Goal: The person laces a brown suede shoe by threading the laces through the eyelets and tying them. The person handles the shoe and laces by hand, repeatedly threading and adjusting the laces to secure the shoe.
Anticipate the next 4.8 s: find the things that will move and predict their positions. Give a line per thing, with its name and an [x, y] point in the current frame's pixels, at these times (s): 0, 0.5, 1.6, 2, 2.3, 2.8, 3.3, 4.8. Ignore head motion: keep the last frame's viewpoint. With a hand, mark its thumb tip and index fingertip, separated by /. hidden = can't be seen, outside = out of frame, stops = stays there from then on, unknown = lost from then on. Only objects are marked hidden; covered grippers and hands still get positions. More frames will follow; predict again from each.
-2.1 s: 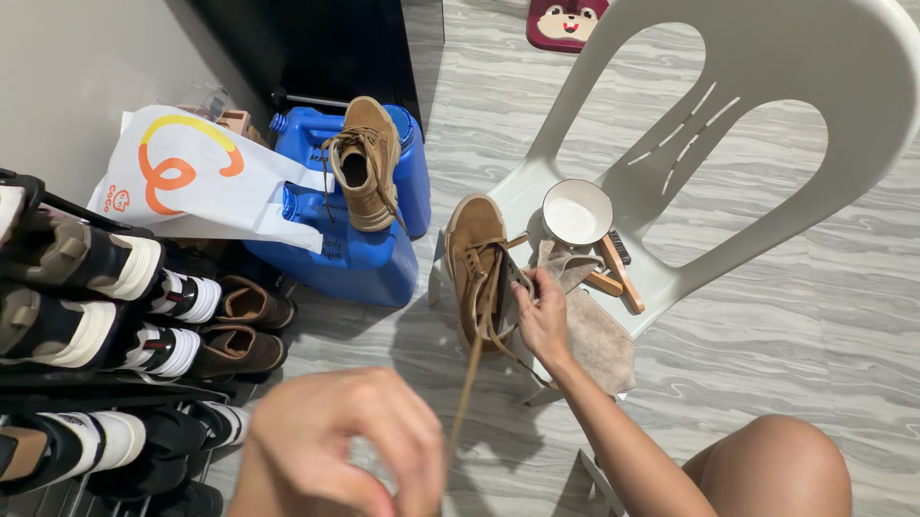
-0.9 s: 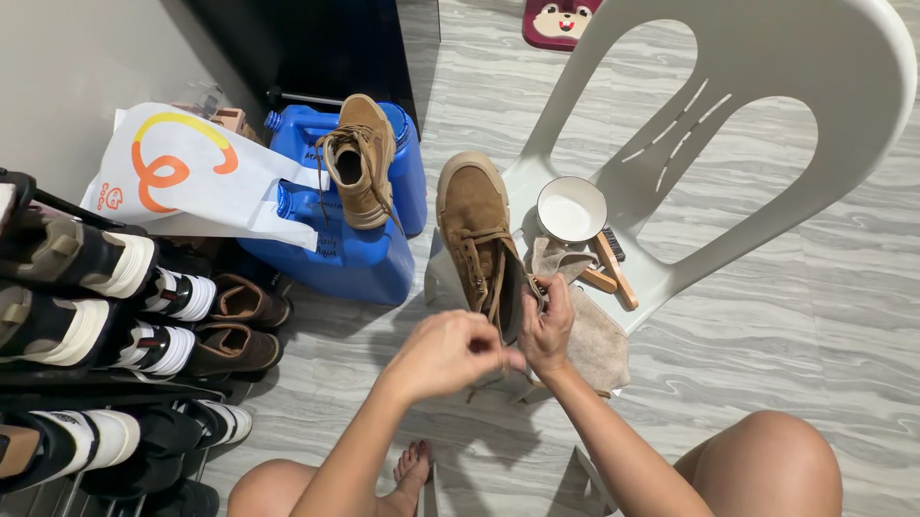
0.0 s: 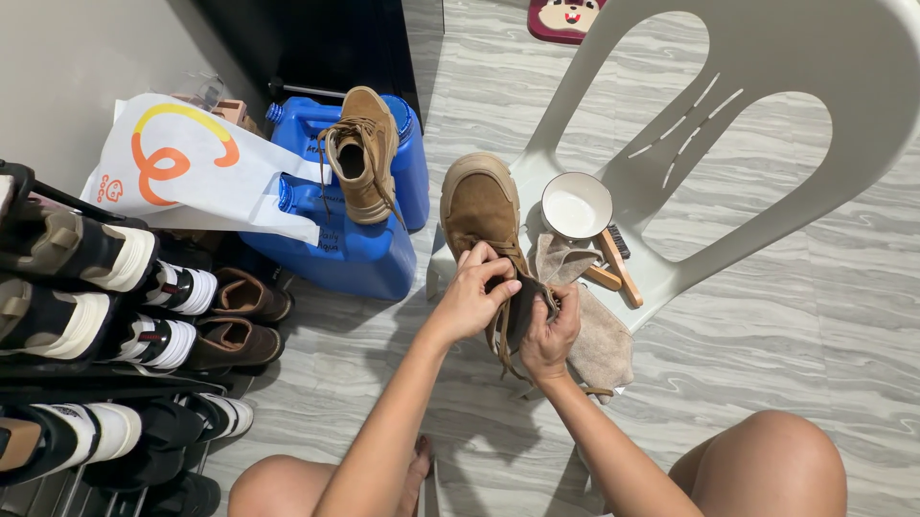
brown suede shoe: [487, 240] [489, 241] [501, 245] [483, 272] [497, 272] [501, 263] [504, 274] [514, 288]
brown shoelace: [502, 280] [500, 252] [505, 249] [476, 258] [428, 244] [512, 251] [506, 254] [520, 288]
left hand: [517, 285]/[508, 278] [500, 257]/[487, 259] [509, 243]/[512, 253] [438, 245]/[444, 261] [324, 243]/[337, 260] [533, 284]/[505, 255] [493, 277]/[485, 268] [530, 268]/[519, 269]
right hand: [541, 296]/[546, 294] [532, 298]/[535, 295] [546, 283]/[552, 285] [531, 278]/[534, 275] [535, 277]/[545, 266] [535, 285]/[528, 262] [519, 282]/[516, 269] [527, 295]/[527, 279]

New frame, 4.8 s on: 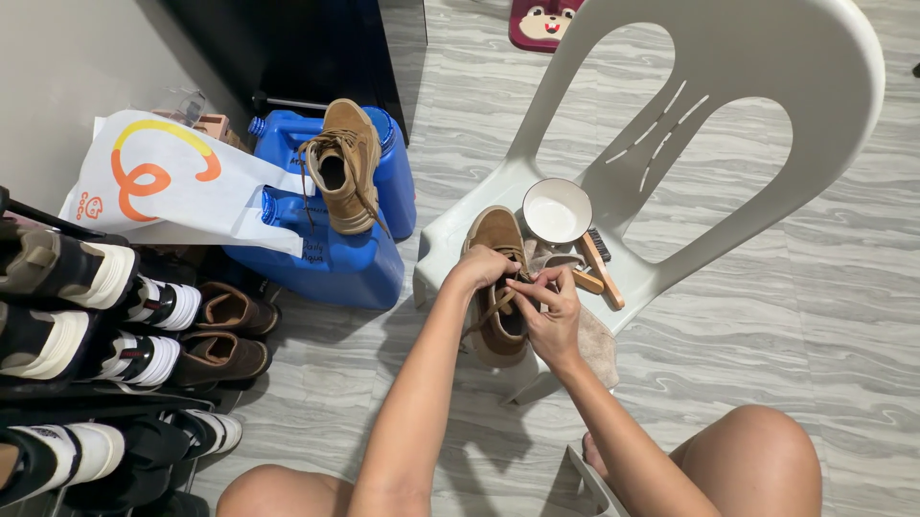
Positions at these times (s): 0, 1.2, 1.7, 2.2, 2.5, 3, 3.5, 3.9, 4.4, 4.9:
brown suede shoe: [499, 287] [483, 282] [487, 288] [486, 290] [487, 299] [487, 299] [489, 293] [485, 294] [471, 290] [469, 291]
brown shoelace: [506, 287] [488, 264] [484, 263] [469, 265] [480, 250] [504, 205] [476, 243] [462, 246] [446, 247] [444, 246]
left hand: [516, 267]/[506, 269] [484, 269]/[482, 276] [478, 273]/[474, 277] [448, 233]/[448, 231] [492, 211]/[491, 204] [400, 189]/[393, 188] [485, 262]/[457, 250] [499, 300]/[472, 280] [492, 305]/[466, 278] [485, 302]/[464, 279]
right hand: [512, 294]/[511, 278] [515, 277]/[520, 274] [517, 292]/[499, 258] [536, 305]/[525, 307] [483, 259]/[477, 246] [686, 213]/[672, 238] [590, 204]/[575, 207] [487, 250]/[483, 249] [478, 253]/[475, 255] [468, 259]/[468, 254]

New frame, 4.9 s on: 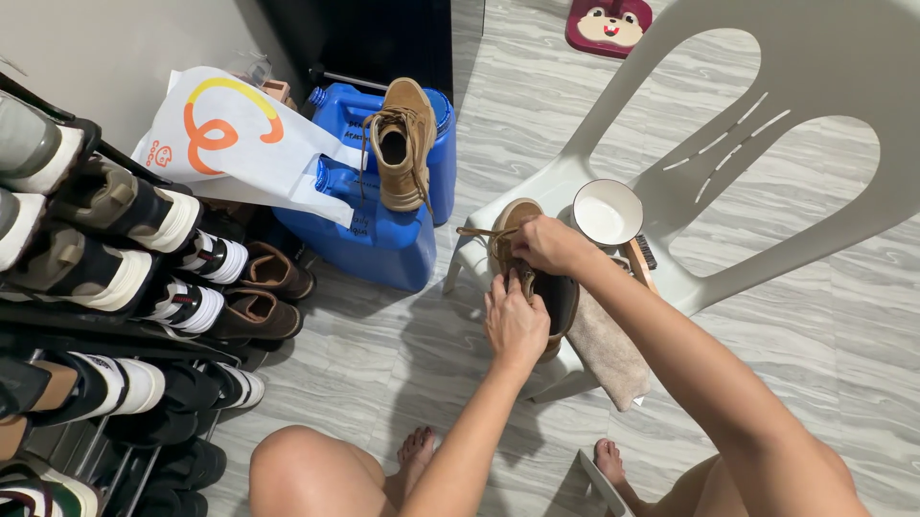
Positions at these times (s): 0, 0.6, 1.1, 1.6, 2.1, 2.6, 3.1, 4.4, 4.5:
brown shoelace: [493, 236] [503, 239] [549, 257] [547, 266] [511, 252] [581, 272] [549, 277] [552, 284] [546, 287]
left hand: [531, 296]/[512, 270] [528, 297]/[511, 271] [520, 291]/[506, 275] [519, 294]/[505, 274] [521, 295]/[508, 277] [512, 289]/[504, 275] [511, 317]/[502, 283] [545, 346]/[522, 297] [545, 332]/[513, 293]
right hand: [518, 251]/[517, 247] [525, 257]/[524, 250] [681, 278]/[681, 277] [712, 284]/[707, 269] [536, 260]/[537, 254] [670, 297]/[672, 285] [589, 267]/[587, 263] [562, 318]/[563, 318] [559, 316]/[562, 314]

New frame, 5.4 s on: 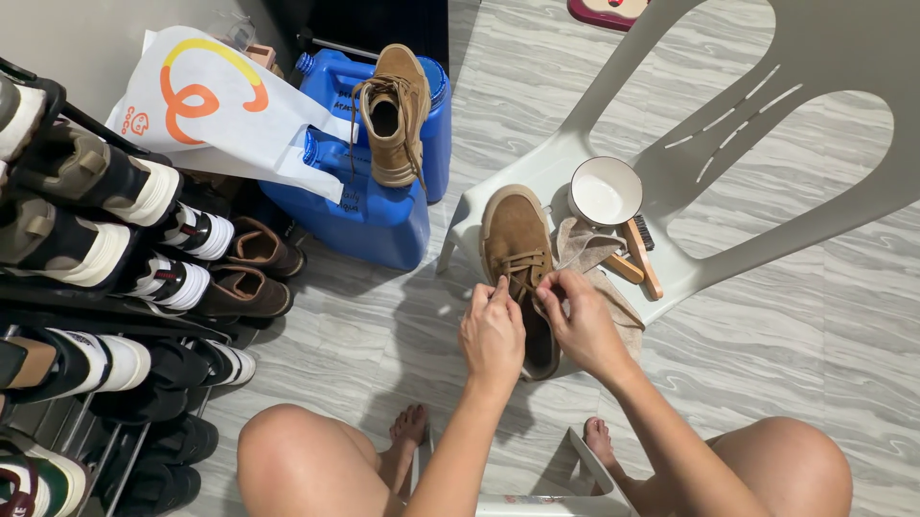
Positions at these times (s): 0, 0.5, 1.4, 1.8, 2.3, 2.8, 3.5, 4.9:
brown suede shoe: [522, 273] [524, 283] [536, 287] [539, 292] [536, 291] [535, 291] [536, 288] [523, 243]
brown shoelace: [528, 271] [533, 271] [576, 269] [649, 251] [572, 263] [559, 266] [564, 259] [542, 214]
left hand: [511, 299]/[504, 278] [518, 287]/[513, 282] [549, 291]/[537, 279] [552, 290]/[549, 267] [542, 293]/[547, 266] [538, 280]/[541, 266] [540, 286]/[546, 262] [534, 225]/[532, 214]
right hand: [542, 292]/[548, 288] [543, 279]/[544, 283] [618, 264]/[620, 283] [916, 237]/outside [627, 231]/[598, 254] [566, 274]/[567, 271] [575, 261]/[574, 259] [550, 213]/[550, 211]

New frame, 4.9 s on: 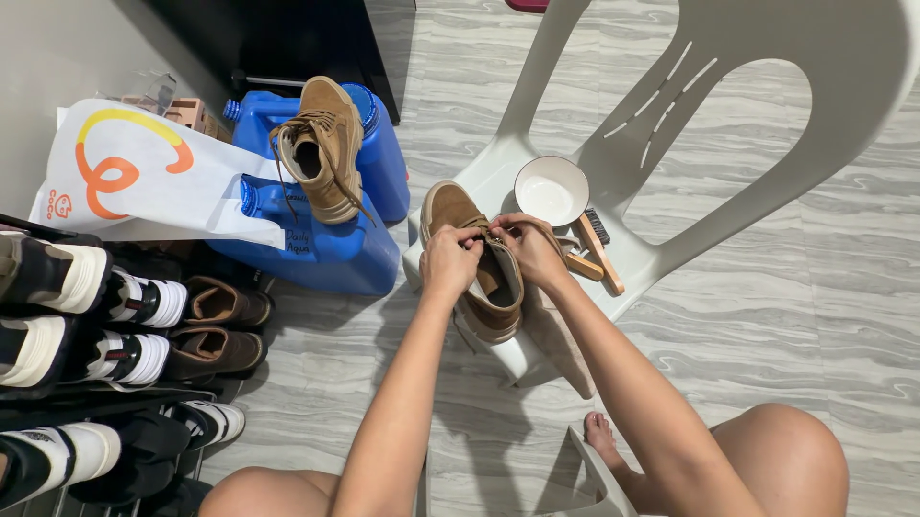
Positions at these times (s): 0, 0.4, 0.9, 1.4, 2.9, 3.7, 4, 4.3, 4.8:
brown suede shoe: [474, 263] [475, 265] [468, 265] [467, 266] [445, 250] [466, 212] [475, 209] stops
brown shoelace: [490, 230] [494, 231] [481, 234] [470, 347] [475, 269] [479, 237] stops
left hand: [481, 243]/[479, 232] [483, 242]/[480, 238] [468, 236]/[465, 239] outside [515, 379]/[509, 370] [450, 262]/[444, 252] [451, 254]/[439, 247] [465, 234]/[456, 228] [463, 237]/[459, 234]
right hand: [497, 228]/[498, 226] [493, 233]/[489, 231] [503, 254]/[510, 243] [511, 252]/[514, 247] [511, 272]/[514, 269] [515, 269]/[520, 261] [506, 279]/[512, 271] [508, 280]/[516, 268] [497, 261]/[493, 251]

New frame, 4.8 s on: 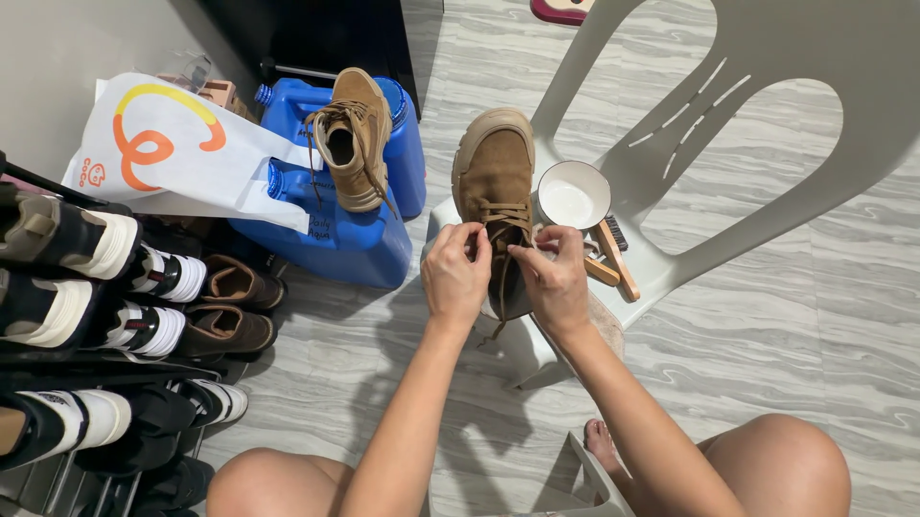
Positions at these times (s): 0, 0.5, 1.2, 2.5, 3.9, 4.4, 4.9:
brown suede shoe: [497, 208] [501, 212] [487, 228] [482, 276] [480, 256] stops
brown shoelace: [505, 230] [506, 231] [493, 237] [486, 218] [449, 210] [452, 213] [456, 221]
left hand: [485, 231]/[481, 227] [492, 243]/[487, 233] [496, 255]/[485, 242] [480, 173]/[483, 178] [490, 277]/[463, 252] [481, 279]/[463, 254] [474, 280]/[461, 257]
right hand: [517, 256]/[514, 246] [509, 273]/[507, 263] [512, 256]/[515, 248] [496, 246]/[478, 240] [471, 228]/[469, 229] [489, 232]/[481, 229] [489, 245]/[488, 236]

